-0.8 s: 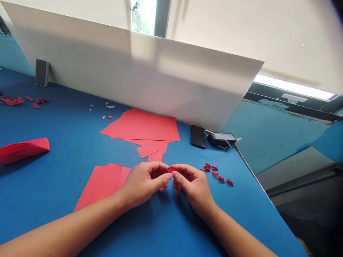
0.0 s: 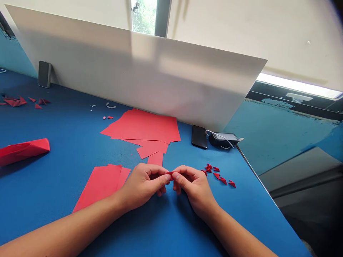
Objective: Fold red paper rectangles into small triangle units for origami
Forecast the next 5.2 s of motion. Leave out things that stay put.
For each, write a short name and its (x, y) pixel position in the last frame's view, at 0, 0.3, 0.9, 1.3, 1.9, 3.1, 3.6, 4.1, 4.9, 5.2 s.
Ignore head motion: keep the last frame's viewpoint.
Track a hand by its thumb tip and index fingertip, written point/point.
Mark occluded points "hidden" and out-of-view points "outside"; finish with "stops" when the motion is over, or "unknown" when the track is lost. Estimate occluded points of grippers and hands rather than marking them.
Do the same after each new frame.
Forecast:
small folded red paper piece: (171, 174) (171, 174) (171, 175) (172, 175) (171, 176) (173, 179) (175, 179) (174, 184) stops
left hand: (172, 176)/(174, 184) (172, 177)/(174, 184) (171, 174)/(171, 180) (171, 177)/(171, 180) (172, 173)/(170, 178) (173, 173)/(171, 178) (177, 175)/(172, 183) (176, 175)/(166, 191) stops
right hand: (173, 173)/(172, 179) (173, 173)/(173, 179) (172, 176)/(172, 179) (173, 177)/(173, 182) (171, 182)/(171, 182) (172, 183)/(173, 197) (176, 183)/(173, 203) (178, 180)/(183, 203) (176, 180)/(185, 197) (177, 179)/(183, 199)

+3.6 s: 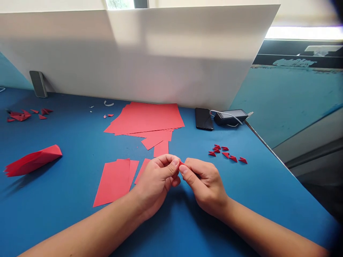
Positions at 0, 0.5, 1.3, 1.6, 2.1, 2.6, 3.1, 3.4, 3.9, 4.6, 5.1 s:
small folded red paper piece: (181, 164) (181, 168) (181, 170) (182, 169) (179, 165) (177, 159) (174, 157) (175, 162) (173, 166) (170, 170) (175, 158)
left hand: (182, 160)/(179, 169) (181, 160)/(174, 176) (179, 161)/(175, 177) (180, 161)/(174, 178) (177, 158)/(174, 174) (175, 155)/(172, 167) (177, 158)/(172, 163) (175, 166)/(175, 166) (171, 165)/(178, 164) (167, 149)/(175, 149) (174, 156)/(172, 149)
right hand: (182, 168)/(182, 186) (183, 165)/(191, 185) (183, 165)/(194, 179) (183, 163)/(192, 181) (180, 163)/(189, 177) (182, 157)/(185, 166) (179, 161)/(172, 151) (173, 169)/(168, 152) (175, 165)/(173, 158) (171, 173)/(168, 165) (177, 164)/(177, 156)

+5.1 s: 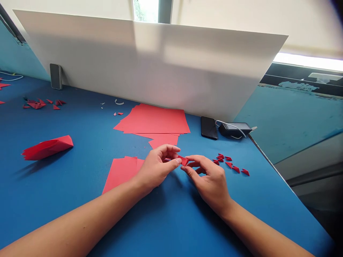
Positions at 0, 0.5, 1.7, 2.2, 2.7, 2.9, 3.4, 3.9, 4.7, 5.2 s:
small folded red paper piece: (183, 161) (184, 163) (184, 167) (184, 169) (184, 170) (184, 170) (183, 170) (185, 182) (184, 186) (183, 186)
left hand: (183, 159)/(180, 152) (182, 164)/(184, 157) (183, 164)/(184, 159) (183, 167)/(185, 152) (183, 167)/(187, 157) (183, 168)/(186, 159) (181, 166)/(180, 158) (176, 177)/(181, 172) (176, 178)/(183, 180) (175, 179)/(181, 181)
right hand: (184, 167)/(185, 159) (186, 166)/(189, 163) (188, 165)/(189, 164) (187, 168)/(188, 167) (186, 169)/(189, 168) (186, 168)/(193, 166) (187, 165)/(190, 163) (189, 176)/(185, 174) (190, 181)/(187, 180) (189, 184)/(186, 168)

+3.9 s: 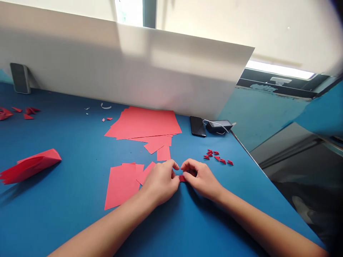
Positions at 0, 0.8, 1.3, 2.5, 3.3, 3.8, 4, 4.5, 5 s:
left hand: (174, 176)/(178, 170) (174, 177)/(181, 177) (174, 178)/(179, 179) (177, 181)/(184, 176) (179, 184)/(183, 185) (177, 186)/(179, 192) (177, 186)/(182, 191) (176, 192)/(186, 188) (175, 191)/(184, 186)
right hand: (185, 173)/(182, 172) (186, 177)/(184, 177) (186, 180)/(181, 166) (185, 180)/(181, 165) (184, 180)/(181, 165) (184, 180)/(182, 165) (184, 180)/(182, 165) (185, 180)/(182, 165) (188, 179)/(184, 175)

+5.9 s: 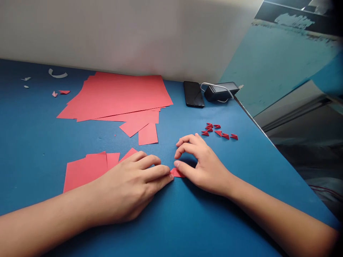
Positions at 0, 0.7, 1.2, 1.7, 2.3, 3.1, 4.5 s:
small folded red paper piece: (176, 173) (174, 174) (172, 175) (172, 172) (147, 147) stops
left hand: (159, 188)/(175, 180) (158, 188)/(175, 179) (154, 194)/(175, 189) (147, 191)/(166, 196) (145, 151)/(150, 155) (143, 144)/(147, 150) (142, 141)/(144, 148)
right hand: (179, 164)/(177, 162) (175, 165)/(175, 155) (176, 165)/(175, 153) (178, 168)/(175, 166) (151, 148)/(147, 153) (143, 149)/(144, 150) (145, 148)/(147, 153)

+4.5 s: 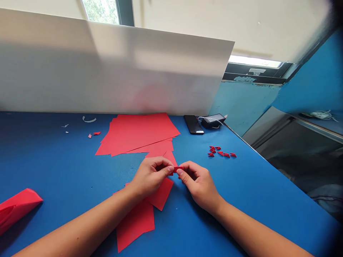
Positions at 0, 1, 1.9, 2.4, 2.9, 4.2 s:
small folded red paper piece: (176, 169) (184, 160) (189, 183) stops
left hand: (174, 166)/(174, 171) (192, 195)/(172, 202) (182, 188)/(185, 187) (182, 189)/(184, 190) (183, 190)/(186, 190) (181, 191)/(187, 192)
right hand: (178, 171)/(177, 175) (187, 159)/(187, 163) (192, 182)/(197, 185) (189, 183)/(192, 182) (190, 185)/(196, 185) (189, 184)/(192, 186)

